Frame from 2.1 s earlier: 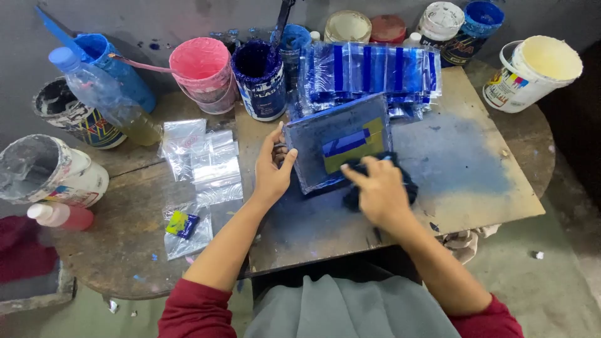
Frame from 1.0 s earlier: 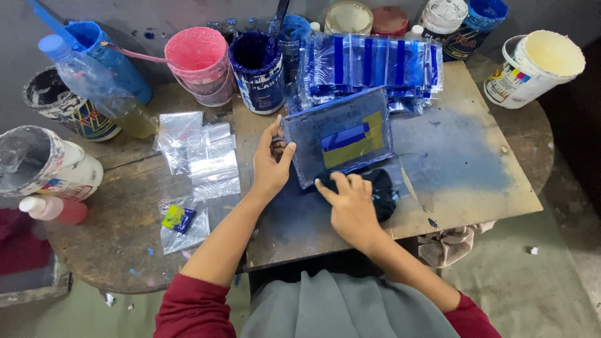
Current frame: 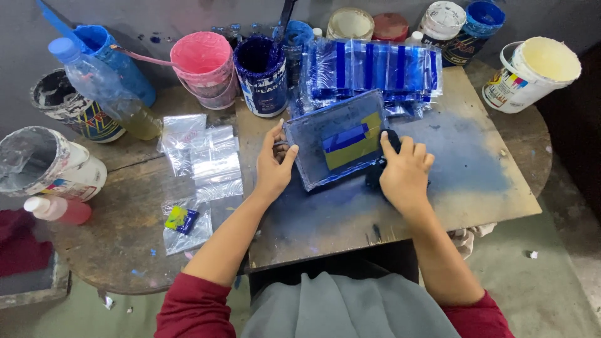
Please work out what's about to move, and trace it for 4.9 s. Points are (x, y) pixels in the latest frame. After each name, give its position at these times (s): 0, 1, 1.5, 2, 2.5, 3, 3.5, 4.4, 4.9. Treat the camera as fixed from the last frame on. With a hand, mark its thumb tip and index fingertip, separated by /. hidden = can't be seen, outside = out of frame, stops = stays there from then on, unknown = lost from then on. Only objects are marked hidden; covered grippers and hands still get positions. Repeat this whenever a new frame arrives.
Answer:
small blue screen-printing frame: (337, 140) (340, 140) (338, 140) (342, 141) (331, 157) (333, 157) stops
dark cloth with blue spots: (390, 166) (368, 180) (369, 168) (424, 165) (417, 159) (275, 223) (146, 186) (136, 174) (136, 174)
left hand: (292, 146)/(280, 124) (295, 146)/(282, 122) (294, 147)/(280, 122) (292, 162)/(291, 149) (285, 177)/(289, 165) (269, 210)/(268, 176) (147, 183)/(142, 165) (286, 183)/(273, 148) (288, 185)/(279, 149)
right hand: (398, 163)/(384, 138) (348, 178)/(320, 168) (373, 154)/(353, 128) (436, 147)/(436, 124) (424, 145)/(436, 117) (281, 211)/(277, 201) (267, 227)/(256, 224) (403, 140)/(391, 125) (395, 146)/(386, 129)

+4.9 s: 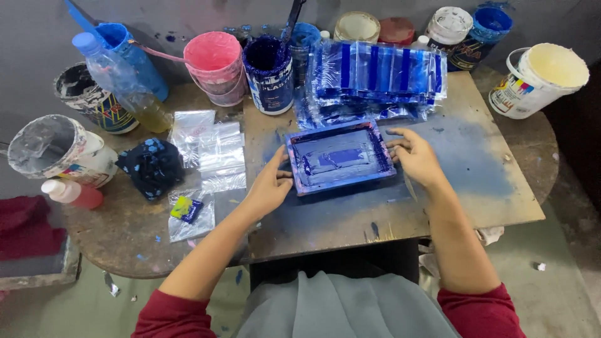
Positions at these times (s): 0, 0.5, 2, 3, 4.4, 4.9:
small blue screen-printing frame: (339, 157) (379, 161) (479, 148) stops
strip of clear plastic bags: (193, 135) (193, 135) (193, 135) (189, 135) (336, 165) (336, 164)
left hand: (290, 181)/(283, 145) (327, 201)/(328, 159) (386, 212)/(403, 213) (216, 157)/(206, 140) (280, 167)/(276, 147) (279, 181)/(280, 157)
right hand: (398, 148)/(390, 130) (437, 148)/(427, 132) (440, 111)/(423, 100) (220, 138)/(221, 139) (393, 150)/(393, 135) (394, 155)/(388, 138)

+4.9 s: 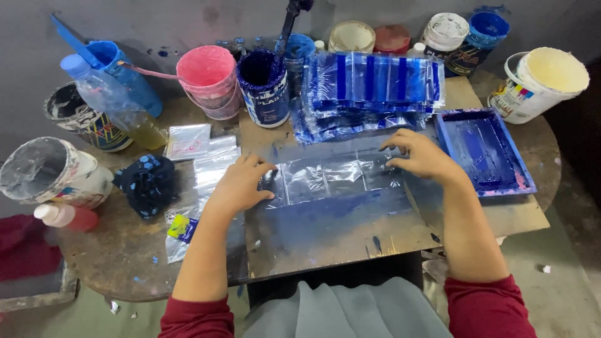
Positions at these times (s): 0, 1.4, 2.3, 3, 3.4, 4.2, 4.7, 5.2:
small blue screen-printing frame: (485, 153) (485, 153) (485, 153) (480, 154) (462, 168) (386, 182) (385, 177) (397, 174)
strip of clear plastic bags: (329, 177) (334, 183) (316, 179) stops
left hand: (272, 194)/(273, 170) (282, 205)/(283, 171) (292, 188)/(297, 161) (452, 170)/(433, 149) (425, 188)/(416, 157) (346, 210)/(343, 181) (347, 205)/(343, 178) (358, 203)/(354, 175)
right hand: (388, 164)/(382, 146) (397, 177)/(388, 156) (527, 136)/(514, 130) (516, 160)/(509, 150) (501, 180)/(496, 166) (421, 185)/(416, 172) (420, 184)/(416, 171) (433, 184)/(428, 171)

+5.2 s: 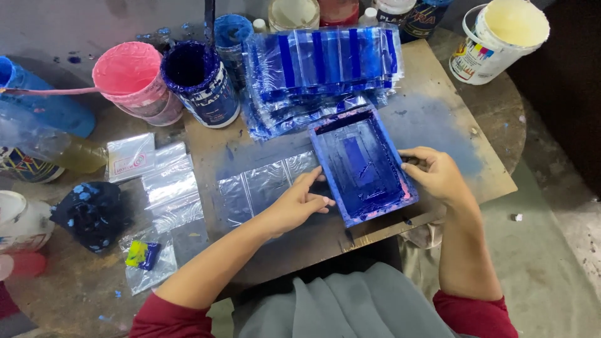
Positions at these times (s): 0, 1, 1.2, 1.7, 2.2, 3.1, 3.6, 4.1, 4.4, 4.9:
small blue screen-printing frame: (362, 165) (350, 169) (351, 169) (347, 168) (345, 162) stops
small yellow ink-stained squeegee: (143, 254) (143, 254) (143, 254) (143, 254) (143, 254) (143, 254) (127, 245) (134, 248) (125, 259) (102, 285)
left hand: (326, 201)/(320, 169) (313, 202)/(308, 174) (314, 201)/(309, 173) (305, 202)/(303, 174) (281, 190)/(287, 178) (140, 263)/(138, 257) (150, 259)/(149, 256) (151, 259)/(147, 251) (127, 252)/(123, 243) (126, 255)/(126, 251)
right hand: (402, 166)/(396, 152) (388, 167)/(385, 146) (387, 168)/(384, 146) (386, 166)/(382, 145) (400, 153)/(396, 143) (160, 220)/(158, 214) (140, 239)/(146, 220) (166, 233)/(154, 220) (157, 232)/(126, 215) (133, 241)/(103, 227)

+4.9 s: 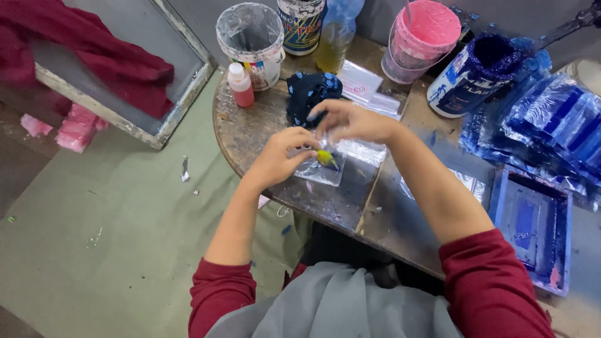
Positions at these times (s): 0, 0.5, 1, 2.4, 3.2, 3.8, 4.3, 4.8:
dark cloth with blue spots: (312, 96) (320, 98) (459, 144) (402, 141) (419, 147) (423, 147) (417, 145) (425, 147)
small yellow ink-stained squeegee: (327, 160) (290, 111) (384, 98) (419, 84) (434, 97) (447, 103) (442, 99) (447, 102)
left hand: (318, 151)/(321, 148) (267, 108)/(267, 104) (352, 96)/(351, 92) (392, 93)/(388, 90) (402, 105)/(396, 104) (412, 110)/(410, 108) (406, 108)/(402, 105) (412, 112)/(409, 110)
right hand: (326, 145)/(309, 118) (328, 80)/(330, 74) (487, 108)/(486, 101) (397, 115)/(414, 101) (425, 118)/(427, 113) (428, 116)/(437, 103) (419, 121)/(424, 109) (430, 118)/(438, 103)

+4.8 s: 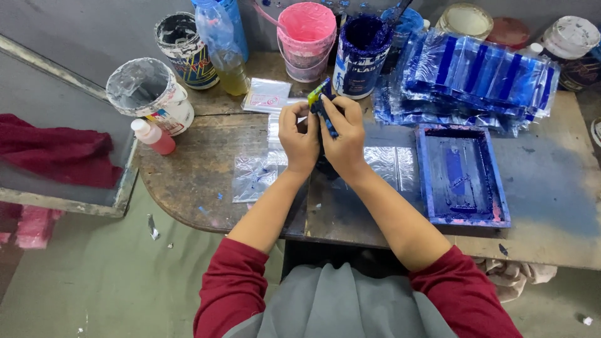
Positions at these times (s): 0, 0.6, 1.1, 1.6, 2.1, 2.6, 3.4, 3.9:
dark cloth with blue spots: (326, 137) (325, 137) (326, 147) (331, 146) (275, 134) (244, 170) (248, 143) (246, 147)
small yellow ink-stained squeegee: (318, 93) (319, 95) (307, 92) (309, 124) (235, 154) (205, 156) (192, 133) (218, 119)
left hand: (310, 107)/(309, 106) (307, 110)/(307, 107) (296, 105)/(295, 100) (293, 133)/(299, 130) (226, 172)/(227, 169) (197, 168)/(193, 170) (183, 150)/(180, 143) (216, 130)/(213, 126)
right hand: (325, 109)/(322, 94) (324, 112)/(319, 97) (332, 123)/(328, 112) (341, 117)/(340, 108) (272, 106)/(275, 97) (229, 146)/(225, 133) (233, 127)/(230, 112) (235, 122)/(226, 117)

